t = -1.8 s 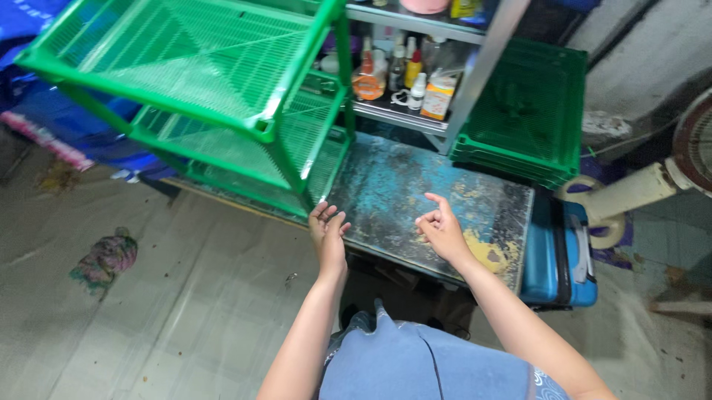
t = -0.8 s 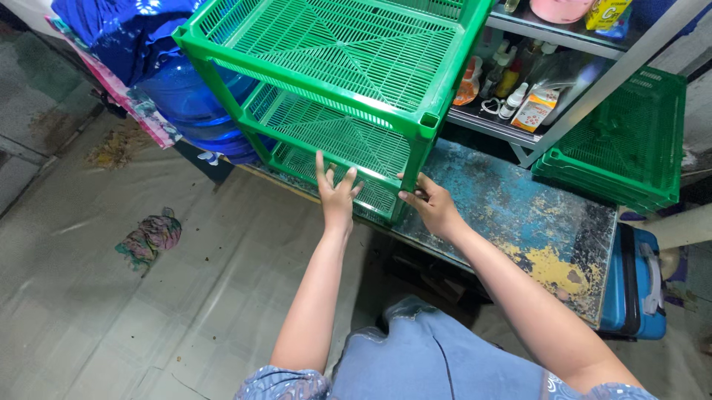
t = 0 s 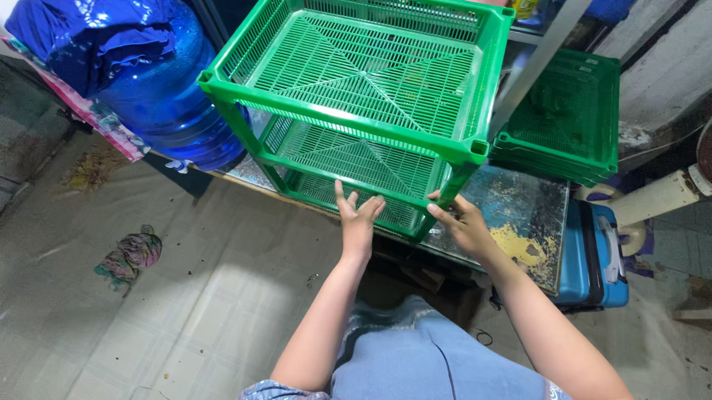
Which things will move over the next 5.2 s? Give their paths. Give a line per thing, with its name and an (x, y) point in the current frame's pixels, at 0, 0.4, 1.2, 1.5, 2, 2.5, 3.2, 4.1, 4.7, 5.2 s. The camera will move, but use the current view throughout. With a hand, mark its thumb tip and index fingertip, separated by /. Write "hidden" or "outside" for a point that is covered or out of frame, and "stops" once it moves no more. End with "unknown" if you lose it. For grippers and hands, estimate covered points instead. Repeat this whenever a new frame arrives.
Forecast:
green plastic tiered rack: (362, 150) (398, 165) (410, 168) (415, 170) (420, 171) (356, 145) (362, 135) (345, 124) (260, 104) (268, 81)
green slotted plastic tray: (363, 74) (410, 94) (426, 94) (428, 98) (426, 100) (318, 72) (333, 77) (324, 62) (274, 51) (354, 92)
left hand: (377, 199)/(335, 184) (415, 220)/(369, 201) (425, 225)/(379, 199) (379, 216)/(338, 197) (305, 166)/(280, 141) (306, 155)/(291, 131) (285, 141)/(325, 160) (292, 151)/(318, 140) (285, 101)/(301, 99) (379, 181)/(362, 160)
right hand: (430, 209)/(429, 199) (472, 226)/(471, 216) (497, 232)/(499, 208) (537, 230)/(548, 203) (579, 212)/(602, 194) (289, 146)/(267, 113) (275, 157)/(265, 131) (265, 152)/(261, 135) (287, 121)/(271, 81) (379, 186)/(382, 171)

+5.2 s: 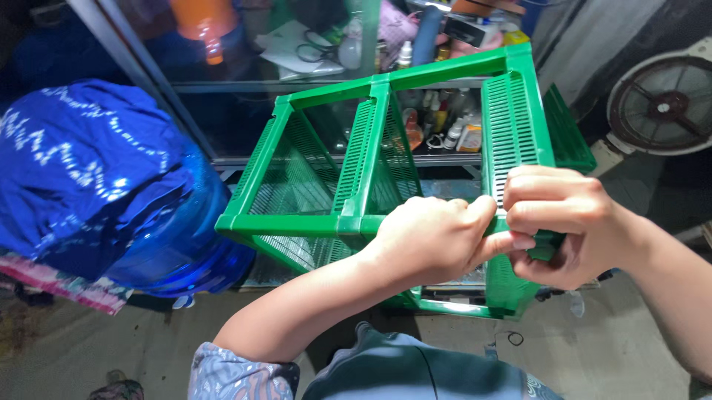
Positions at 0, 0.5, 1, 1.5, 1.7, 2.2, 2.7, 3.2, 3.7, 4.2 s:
green plastic tiered rack: (378, 183) (460, 184) (476, 186) (480, 196) (480, 203) (486, 204) (512, 197) (521, 191) (525, 185) (492, 192)
green slotted plastic tray: (517, 183) (577, 192) (585, 198) (584, 212) (588, 217) (593, 213) (621, 202) (627, 198) (631, 197) (595, 198)
left hand: (519, 244)/(471, 225) (594, 303)/(529, 255) (594, 305)/(544, 265) (578, 316)/(556, 279) (587, 321)/(565, 286) (602, 314)/(569, 281) (632, 297)/(583, 275) (637, 304)/(595, 266) (646, 239)/(596, 201) (592, 152)/(587, 115)
right hand: (519, 248)/(536, 237) (577, 273)/(604, 258) (587, 293)/(609, 269) (603, 300)/(604, 276) (609, 306)/(621, 298) (619, 309)/(619, 296) (640, 295)/(660, 283) (648, 290)/(663, 265) (659, 178)/(662, 163) (613, 124)/(615, 117)

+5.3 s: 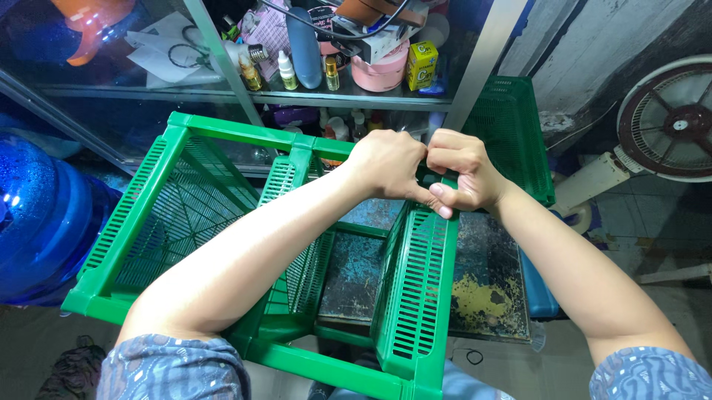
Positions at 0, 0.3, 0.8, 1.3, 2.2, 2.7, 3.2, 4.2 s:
green plastic tiered rack: (284, 250) (286, 249) (289, 249) (278, 255) (273, 271) (265, 312) (282, 328) (361, 305)
green slotted plastic tray: (417, 272) (419, 269) (422, 266) (419, 278) (413, 282) (413, 288) (407, 280) (387, 246)
left hand: (440, 223)/(399, 173) (437, 219)/(402, 163) (438, 220)/(421, 130) (419, 326)/(401, 225) outside/(362, 371) (410, 399)/(339, 379) (349, 356)/(278, 340) (215, 301)/(230, 293)
right hand: (434, 192)/(443, 172) (442, 175)/(451, 155) (469, 179)/(468, 145) (482, 252)/(483, 210) (421, 396)/(411, 370) (422, 399)/(412, 375) (392, 374)/(389, 347) (255, 331)/(234, 295)

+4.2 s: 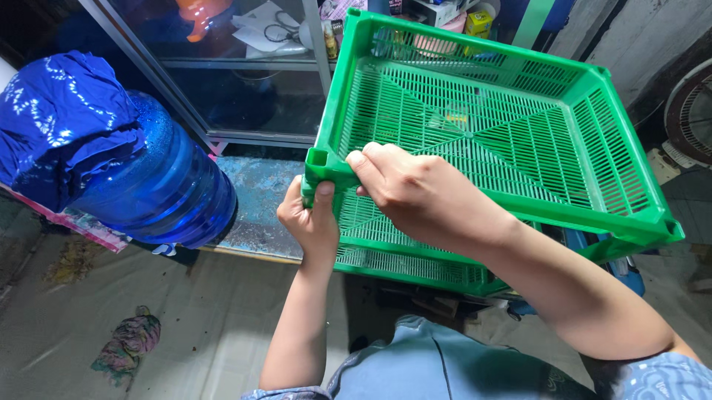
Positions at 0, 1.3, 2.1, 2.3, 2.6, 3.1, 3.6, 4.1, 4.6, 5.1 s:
green plastic tiered rack: (445, 189) (410, 202) (442, 203) (445, 203) (432, 201) (462, 198) (583, 169) (553, 173) (510, 181) (494, 190)
green slotted plastic tray: (473, 136) (408, 145) (440, 150) (443, 149) (427, 144) (426, 131) (453, 141) (406, 146) (381, 166) (375, 181)
left hand: (327, 182)/(326, 193) (260, 209)/(216, 204) (605, 257)/(595, 216) (592, 252)/(581, 215) (582, 236)/(560, 210) (587, 211)/(559, 186) (524, 198)/(484, 183) (413, 202)/(396, 199) (380, 223)/(367, 219) (374, 247)/(354, 229)
right hand: (370, 189)/(360, 156) (535, 211)/(563, 167) (548, 254)/(548, 235) (549, 252)/(548, 235) (535, 246)/(538, 224) (553, 222)/(571, 195) (558, 213)/(576, 175) (492, 214)/(478, 182) (430, 232)/(430, 212) (417, 254)/(410, 231)

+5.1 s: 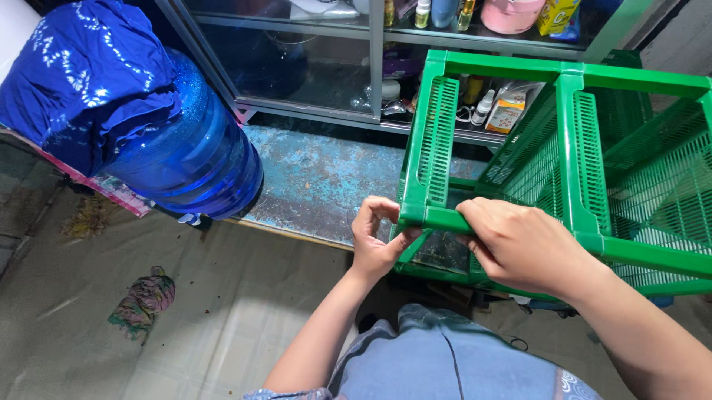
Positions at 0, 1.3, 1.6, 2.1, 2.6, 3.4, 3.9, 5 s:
green plastic tiered rack: (556, 178) (565, 177) (566, 177) (561, 175) (562, 168) (565, 183) (567, 185) (572, 189)
green slotted plastic tray: (423, 161) (428, 153) (428, 153) (426, 149) (426, 154) (427, 163) (433, 172) (437, 175)
left hand: (419, 231)/(397, 210) (421, 249)/(417, 223) (424, 251)/(424, 225) (431, 250)/(417, 226) (413, 227)/(412, 179) (437, 107)/(431, 79) (449, 89)/(446, 64) (450, 94)/(440, 70)
right hand: (472, 243)/(465, 218) (434, 247)/(444, 228) (436, 245)/(437, 238) (435, 241)/(463, 229) (432, 253)/(466, 224) (467, 110)/(482, 75) (456, 89)/(467, 72) (452, 91)/(483, 89)

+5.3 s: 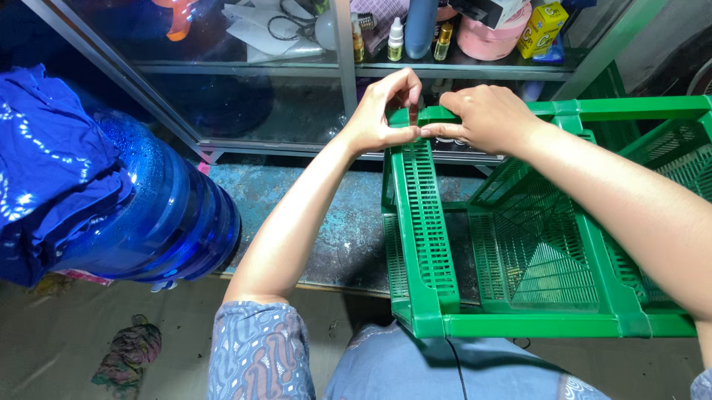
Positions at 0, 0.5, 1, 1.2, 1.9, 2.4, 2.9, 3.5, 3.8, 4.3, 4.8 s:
green plastic tiered rack: (562, 228) (566, 230) (566, 230) (566, 230) (549, 238) (562, 235) (580, 230) (557, 247) (551, 249) (561, 251) (563, 248)
green slotted plastic tray: (417, 222) (411, 225) (411, 225) (411, 225) (391, 231) (351, 212) (329, 242) (302, 244) (300, 241) (303, 233) (301, 247)
left hand: (420, 132)/(409, 103) (407, 154)/(398, 105) (398, 253)/(390, 207) (396, 305)/(379, 240) (391, 320)/(391, 295) (356, 317)/(354, 294) (359, 320)/(370, 296) (358, 305)/(374, 279) (356, 296)/(370, 271) (354, 287)/(367, 270) (367, 283)/(363, 255)
right hand: (428, 136)/(457, 116) (453, 167)/(450, 108) (491, 315)/(472, 250) (491, 348)/(470, 278) (483, 351)/(487, 315) (513, 341)/(517, 309) (527, 317)/(538, 284) (475, 317)/(486, 286) (470, 318)/(480, 285) (473, 319)/(480, 288) (498, 328)/(520, 288)

